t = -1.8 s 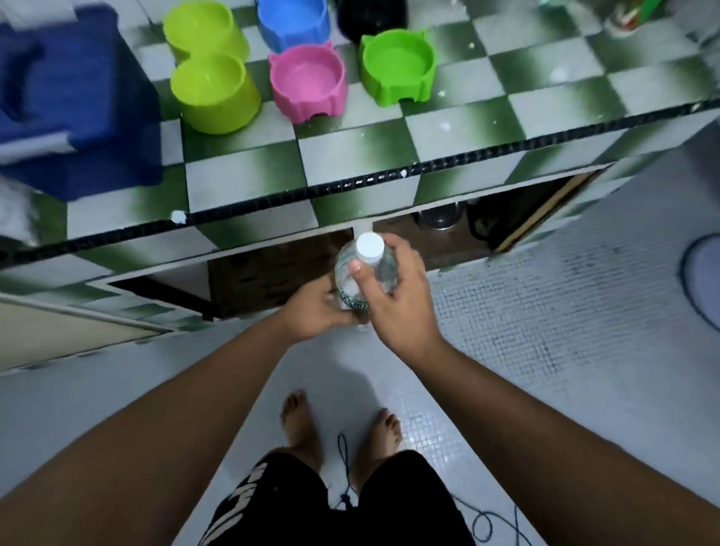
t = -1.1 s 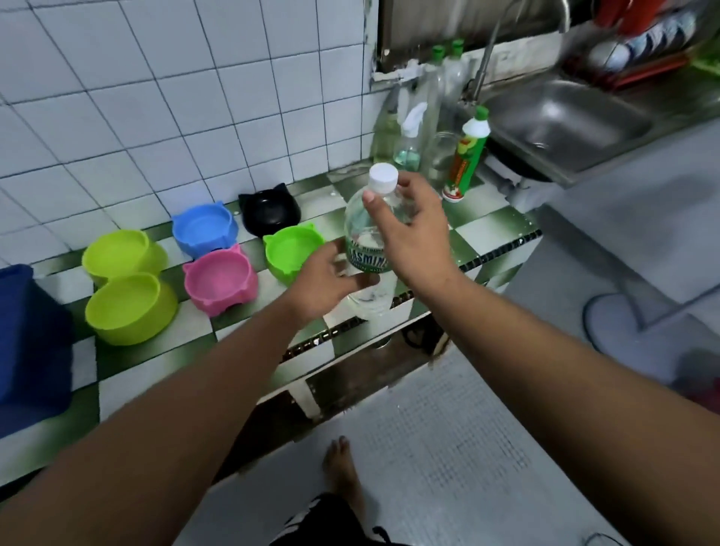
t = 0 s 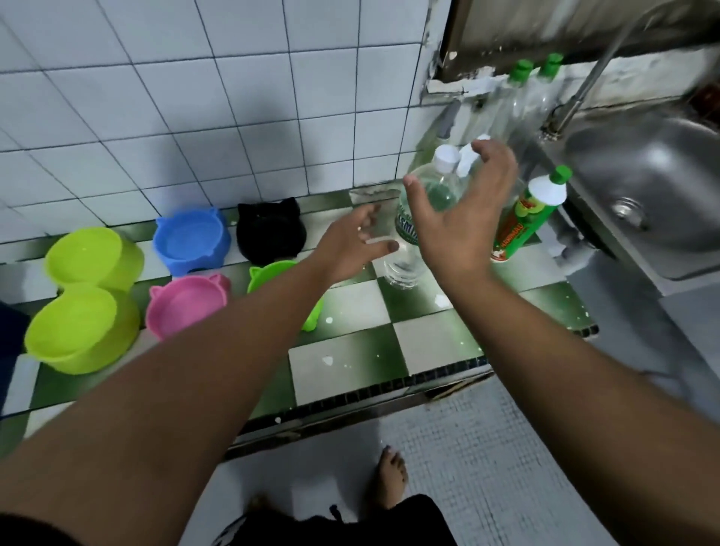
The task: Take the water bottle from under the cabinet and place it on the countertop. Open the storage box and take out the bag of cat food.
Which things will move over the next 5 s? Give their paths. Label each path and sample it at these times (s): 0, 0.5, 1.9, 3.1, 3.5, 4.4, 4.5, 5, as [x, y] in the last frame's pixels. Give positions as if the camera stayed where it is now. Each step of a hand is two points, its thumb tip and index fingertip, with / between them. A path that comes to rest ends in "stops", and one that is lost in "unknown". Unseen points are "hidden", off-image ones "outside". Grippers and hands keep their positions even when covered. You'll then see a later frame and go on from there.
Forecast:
left hand: [403, 248]/[382, 208] [154, 289]/[145, 253] outside outside outside outside outside outside
right hand: [414, 175]/[467, 152] [106, 287]/[145, 246] outside outside outside outside outside outside

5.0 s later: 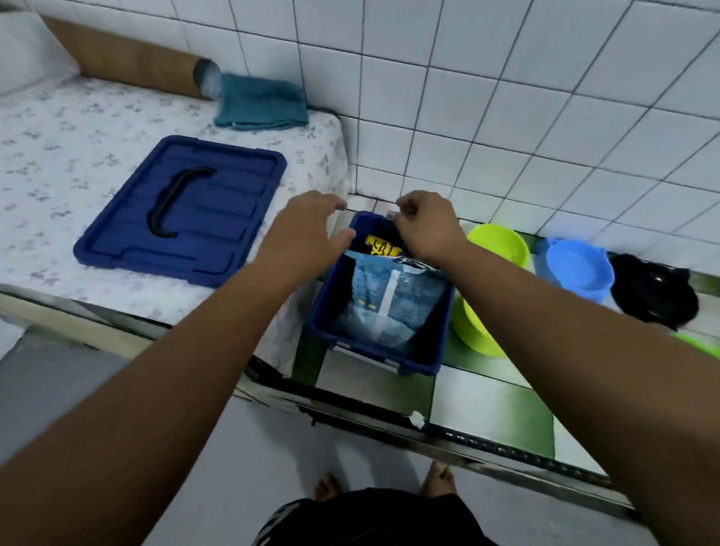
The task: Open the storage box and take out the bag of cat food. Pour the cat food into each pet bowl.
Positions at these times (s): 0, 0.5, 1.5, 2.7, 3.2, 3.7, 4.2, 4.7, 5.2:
blue cat food bag with white seam: [388, 299] [388, 304] [437, 251] outside outside [693, 248] stops
left hand: [351, 232]/[342, 204] [371, 283]/[367, 252] [419, 209]/[433, 209] outside/[705, 263] outside/[700, 267] [713, 265]/[689, 272] [713, 264]/[682, 278] [717, 263]/[681, 277] [705, 261]/[677, 275]
right hand: [396, 217]/[398, 210] [428, 282]/[435, 269] [492, 235]/[501, 222] outside outside [688, 197]/[701, 209] [674, 201]/[694, 211] [674, 201]/[704, 212] [678, 200]/[712, 210]

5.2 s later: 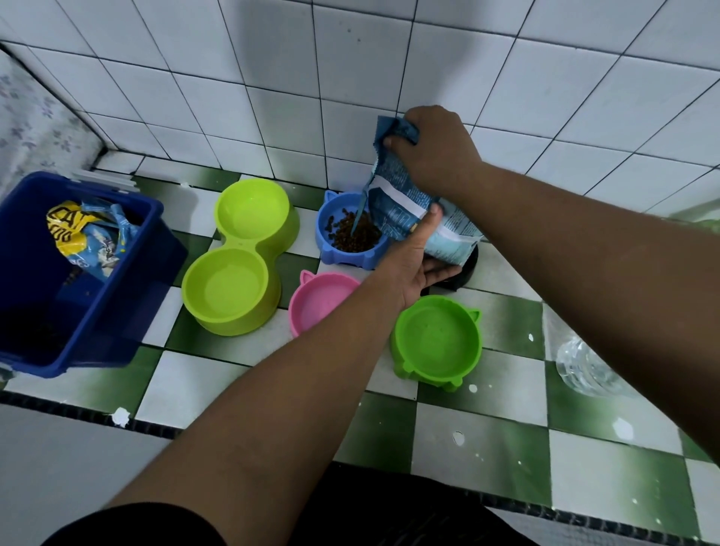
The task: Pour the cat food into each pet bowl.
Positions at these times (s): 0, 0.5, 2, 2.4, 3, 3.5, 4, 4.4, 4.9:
blue cat food bag with white seam: [416, 199] [415, 193] [519, 232] [522, 239] [528, 234] [527, 234] [408, 297] [374, 304] [371, 311]
left hand: [442, 211]/[441, 228] [445, 205]/[437, 221] [548, 244]/[544, 265] [554, 251]/[546, 267] [565, 255]/[542, 268] [560, 258]/[531, 260] [454, 314]/[457, 318] [414, 313]/[426, 320] [408, 320]/[419, 330]
right hand: [391, 135]/[415, 146] [393, 127]/[415, 140] [487, 167]/[509, 181] [495, 172]/[516, 186] [533, 164]/[547, 182] [543, 162]/[555, 183] [379, 229]/[401, 244] [327, 244]/[341, 251] [322, 250]/[337, 255]

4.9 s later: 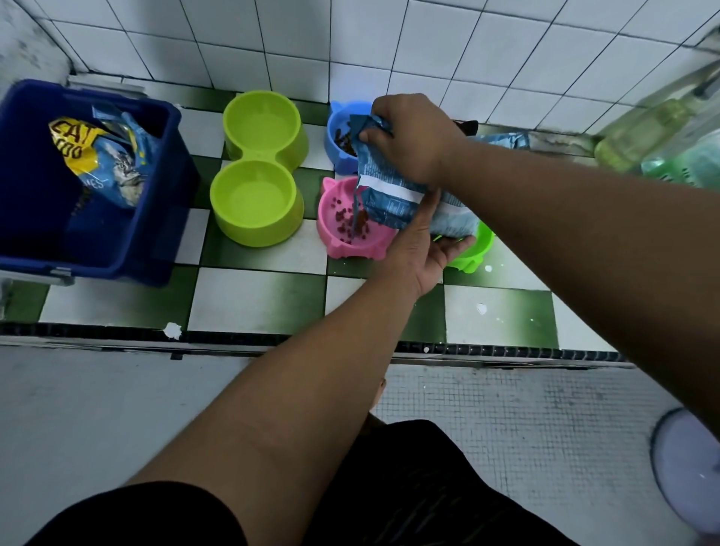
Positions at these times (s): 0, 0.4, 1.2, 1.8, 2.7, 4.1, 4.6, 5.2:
blue cat food bag with white seam: [411, 191] [413, 193] [454, 178] [571, 212] [562, 216] [597, 222] [587, 223] [486, 186]
left hand: [444, 196]/[447, 213] [445, 199]/[448, 214] [483, 206]/[465, 213] [605, 207]/[570, 230] [561, 217]/[555, 236] [535, 202]/[520, 215] [522, 190]/[522, 193] [416, 151]/[414, 151]
right hand: [367, 130]/[382, 133] [370, 129]/[386, 137] [477, 101]/[488, 127] [548, 130]/[565, 146] [518, 146]/[535, 156] [647, 148]/[630, 179] [658, 167]/[635, 185] [562, 105]/[536, 144]

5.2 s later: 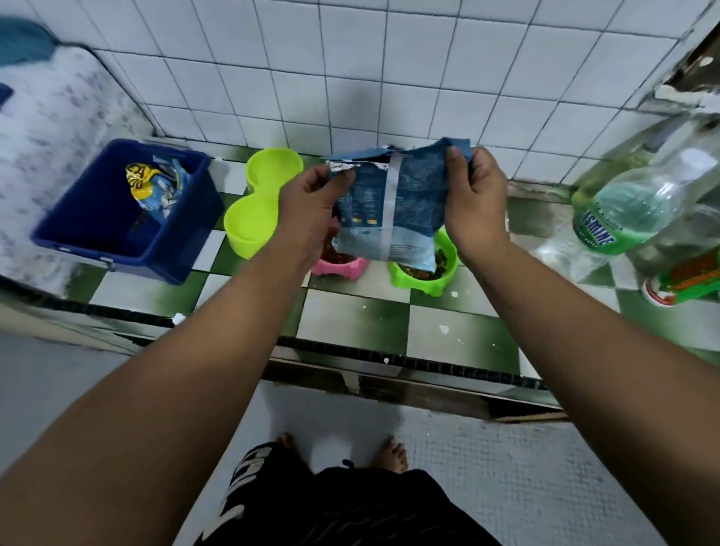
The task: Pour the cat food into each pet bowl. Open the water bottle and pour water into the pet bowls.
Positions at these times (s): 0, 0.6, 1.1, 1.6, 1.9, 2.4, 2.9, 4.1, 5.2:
blue cat food bag with white seam: [391, 203] [126, 147] [117, 190] [158, 215] [172, 213] [157, 210] [147, 204] stops
left hand: [353, 180]/[349, 180] [42, 100]/[27, 107] [52, 145]/[39, 150] [121, 171]/[101, 152] [153, 223]/[142, 175] [121, 207]/[121, 168] [143, 192]/[158, 165] [578, 256]/[574, 214] [613, 262]/[618, 209]
right hand: [451, 148]/[446, 177] [133, 78]/[152, 114] [124, 128]/[140, 154] [164, 172]/[156, 147] [151, 203]/[159, 179] [125, 181]/[138, 175] [154, 167]/[164, 166] [681, 197]/[703, 208] [678, 163]/[704, 176]

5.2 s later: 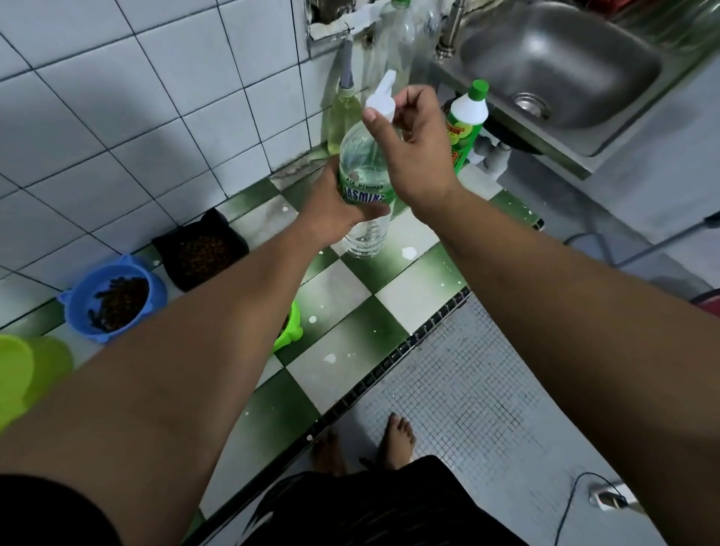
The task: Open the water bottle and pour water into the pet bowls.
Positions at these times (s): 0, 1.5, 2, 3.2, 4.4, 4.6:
clear water bottle with green label: [367, 186] [366, 185] [371, 182] [257, 197] [168, 269] [171, 271]
white bottle cap: [380, 107] [407, 275] [402, 278] [381, 308] hidden hidden
left hand: [392, 213]/[361, 161] [386, 218]/[357, 169] [394, 217]/[357, 163] [249, 263]/[202, 244] [7, 335]/[18, 348] [14, 337]/[28, 352]
right hand: [366, 116]/[391, 113] [405, 278]/[407, 266] [394, 283]/[405, 261] [260, 312]/[287, 250] [175, 329]/[135, 271] [177, 329]/[137, 272]

